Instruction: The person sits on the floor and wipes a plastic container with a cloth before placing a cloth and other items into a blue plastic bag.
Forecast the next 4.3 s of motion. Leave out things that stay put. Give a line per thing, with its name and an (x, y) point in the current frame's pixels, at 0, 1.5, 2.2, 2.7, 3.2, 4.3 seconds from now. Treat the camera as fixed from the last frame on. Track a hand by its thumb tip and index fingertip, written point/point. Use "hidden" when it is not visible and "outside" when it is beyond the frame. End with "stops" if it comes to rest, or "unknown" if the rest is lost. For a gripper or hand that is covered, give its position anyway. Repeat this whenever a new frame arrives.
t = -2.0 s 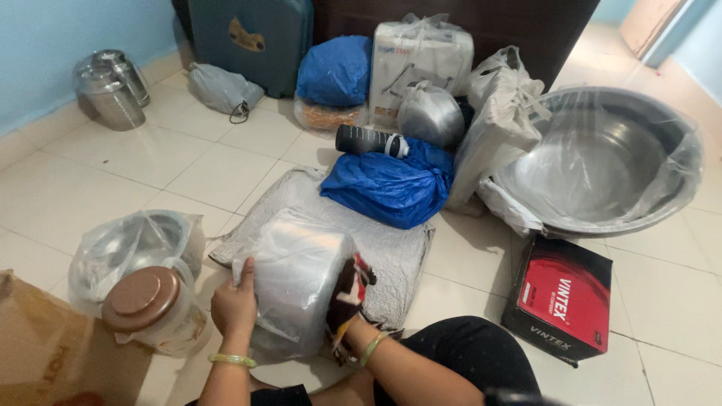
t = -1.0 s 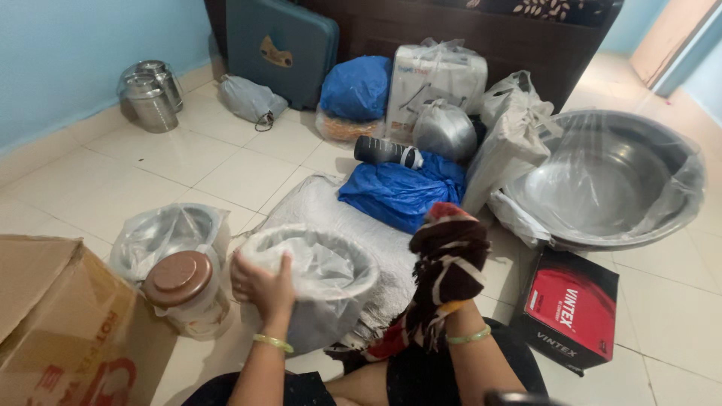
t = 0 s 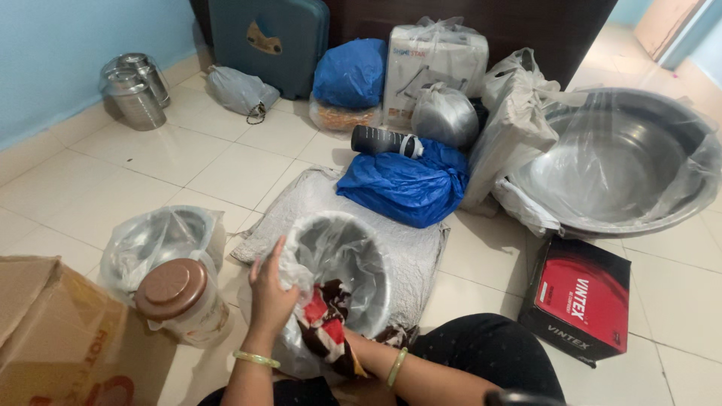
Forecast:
large metal pot wrapped in clear plastic: (331, 280) (341, 292) (358, 288) (345, 289) (363, 287) (335, 289)
red and brown patterned cloth: (327, 321) (377, 267) (373, 261) (401, 269) (347, 260) (365, 260)
left hand: (299, 286)/(284, 237) (339, 300)/(318, 236) (344, 311)/(322, 243) (321, 286)/(336, 248) (323, 285)/(325, 254) (306, 280)/(320, 247)
right hand: (315, 360)/(297, 344) (368, 256)/(387, 226) (387, 238)/(367, 239) (416, 228)/(413, 228) (330, 268)/(331, 242) (358, 241)/(358, 239)

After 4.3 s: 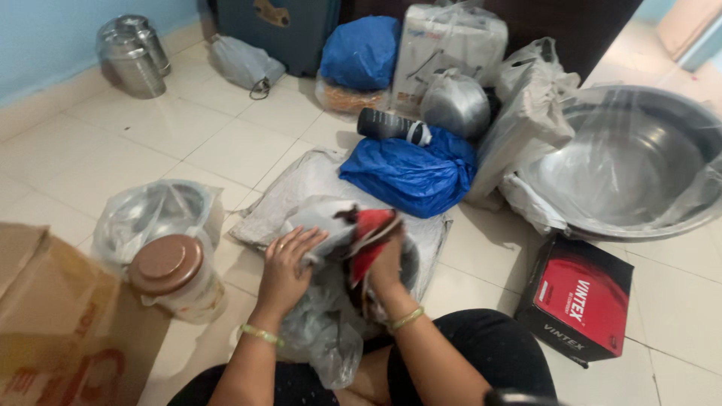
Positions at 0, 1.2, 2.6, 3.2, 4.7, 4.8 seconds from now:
large metal pot wrapped in clear plastic: (336, 276) (338, 275) (327, 271) (335, 272) (317, 262) (313, 262)
red and brown patterned cloth: (368, 248) (384, 278) (376, 257) (322, 286) (328, 344) (337, 380)
left hand: (307, 266)/(323, 232) (313, 259)/(320, 223) (296, 248)/(297, 219) (311, 259)/(313, 231) (276, 245)/(264, 224) (266, 242)/(252, 225)
right hand: (362, 229)/(362, 226) (389, 242)/(395, 242) (356, 263)/(358, 251) (315, 287)/(312, 263) (332, 320)/(316, 322) (356, 312)/(342, 299)

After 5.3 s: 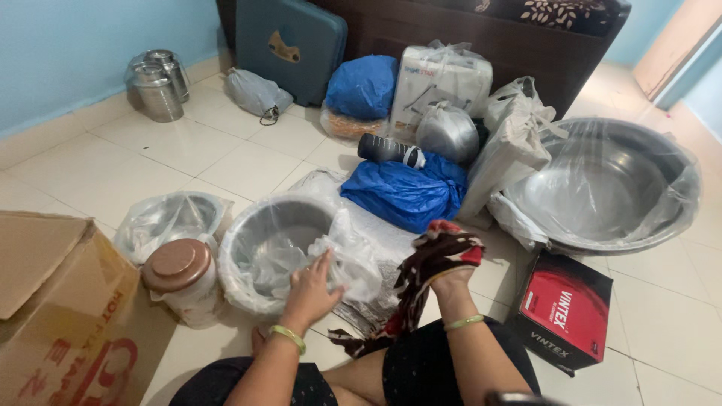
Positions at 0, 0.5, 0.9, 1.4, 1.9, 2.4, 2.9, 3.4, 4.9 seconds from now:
large metal pot wrapped in clear plastic: (285, 253) (289, 251) (282, 256) (285, 254) (301, 257) (300, 267) (310, 266) (313, 261) (287, 262)
red and brown patterned cloth: (429, 268) (453, 233) (419, 279) (405, 297) (405, 297) (405, 297) (405, 297) (405, 297) (364, 263)
left hand: (346, 284)/(330, 250) (338, 270)/(339, 253) (320, 276)/(312, 269) (342, 283)/(325, 260) (277, 244)/(268, 245) (246, 245)/(253, 262) (253, 242)/(257, 264) (246, 243)/(253, 258) (234, 247)/(233, 266)
right hand: (473, 231)/(453, 233) (457, 223)/(441, 224) (396, 276)/(397, 275) (372, 286)/(379, 269) (366, 273)/(377, 254) (339, 286)/(350, 254) (348, 268)/(362, 249) (409, 260)/(411, 255) (332, 297)/(334, 258)

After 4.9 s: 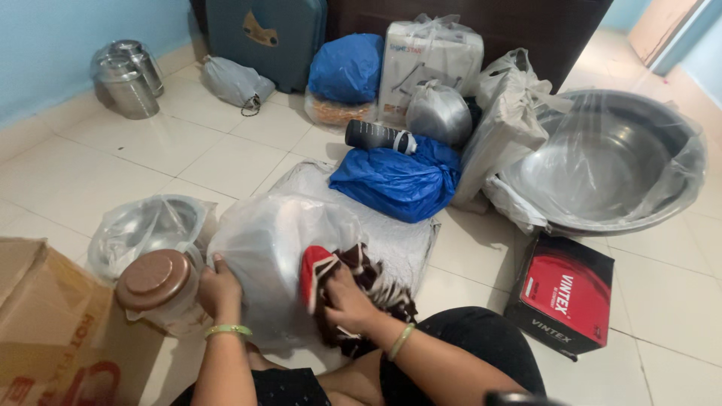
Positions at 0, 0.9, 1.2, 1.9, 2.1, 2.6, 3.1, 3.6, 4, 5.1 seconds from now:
large metal pot wrapped in clear plastic: (276, 265) (279, 265) (291, 265) (285, 265) (295, 268) (303, 267) (296, 266) (294, 264) (307, 257) (188, 168)
red and brown patterned cloth: (344, 288) (346, 263) (360, 263) (338, 257) (365, 261) (364, 250) (366, 263) (352, 249) (382, 263) (368, 231)
left hand: (217, 255)/(219, 273) (225, 249)/(225, 267) (226, 248)/(227, 266) (232, 245)/(228, 256) (232, 246)/(230, 256) (242, 241)/(243, 253) (233, 243)/(228, 252) (229, 243)/(231, 261) (238, 240)/(241, 254) (164, 199)/(169, 205)
right hand: (323, 304)/(323, 261) (319, 280)/(324, 263) (348, 252)/(347, 248) (320, 274)/(320, 257) (349, 256)/(347, 250) (354, 258)/(368, 226) (357, 253)/(361, 241) (347, 254)/(353, 228) (393, 239)/(391, 248) (367, 256)/(368, 252)

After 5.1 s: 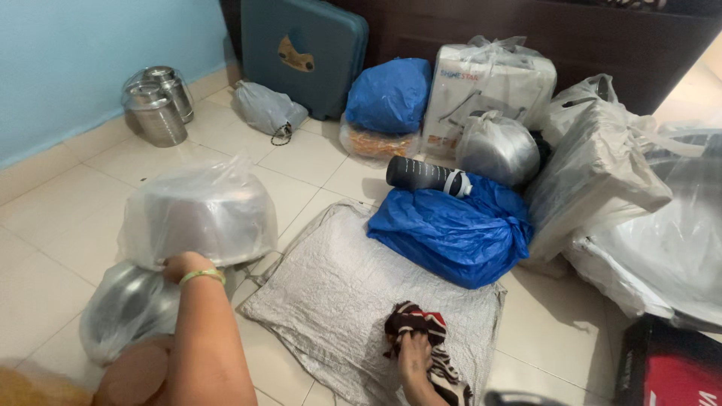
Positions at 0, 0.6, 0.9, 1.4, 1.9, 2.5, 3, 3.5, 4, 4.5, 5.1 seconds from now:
red and brown patterned cloth: (420, 336) (411, 342) (436, 389) outside outside (660, 397) (589, 343) (604, 353) (591, 346) (589, 354) (585, 349)
knotted blue plastic bag: (453, 231) (453, 231) (453, 231) (453, 231) (453, 231) (453, 231) (453, 231) (447, 240) (457, 262) (432, 368) (434, 353)
black water bottle with white lid: (426, 177) (426, 177) (426, 177) (426, 177) (426, 177) (426, 177) (426, 177) (426, 177) (440, 206) (416, 282) (405, 276)
left hand: (171, 261)/(177, 266) (285, 387)/(286, 378) outside outside outside outside (506, 400)/(494, 379) (504, 262)/(499, 244) (471, 296)/(474, 286) outside (469, 331)/(460, 293)
right hand: (407, 342)/(407, 335) (400, 329)/(411, 325) (465, 359)/(451, 330) outside outside (712, 334)/(699, 331) (600, 319)/(593, 317) (607, 323)/(600, 321) (600, 317)/(594, 314) (601, 319)/(595, 315) (591, 317)/(586, 311)

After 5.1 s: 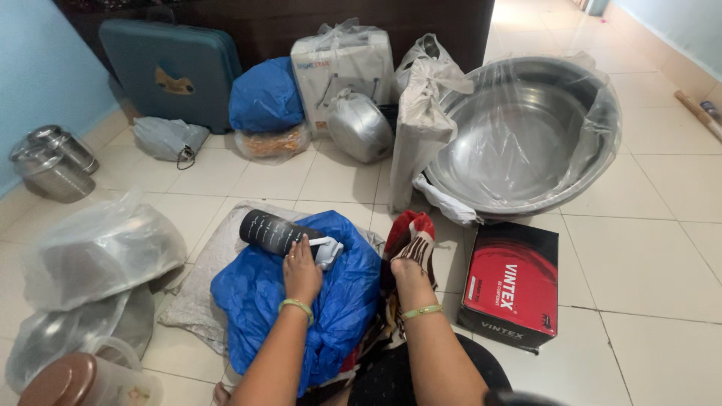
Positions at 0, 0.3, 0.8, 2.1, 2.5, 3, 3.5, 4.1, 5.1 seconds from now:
red and brown patterned cloth: (408, 248) (403, 241) (400, 290) (317, 319) (317, 321) (312, 331) (318, 324) (316, 321) (284, 344)
black water bottle with white lid: (288, 238) (280, 248) (234, 289) (276, 317) (274, 322) (265, 337) (286, 347) (293, 346) (273, 323)
left hand: (319, 263)/(303, 237) (301, 256)/(297, 246) (184, 303)/(190, 292) (222, 309)/(232, 295) (220, 312)/(237, 298) (210, 317)/(233, 305) (245, 329)/(256, 317) (261, 329)/(265, 317) (247, 316)/(252, 307)
right hand: (407, 224)/(405, 221) (407, 220)/(404, 216) (397, 218)/(379, 222) (287, 313)/(281, 284) (286, 312)/(283, 289) (275, 319)/(273, 304) (284, 314)/(279, 308) (303, 325)/(286, 306) (247, 336)/(245, 326)

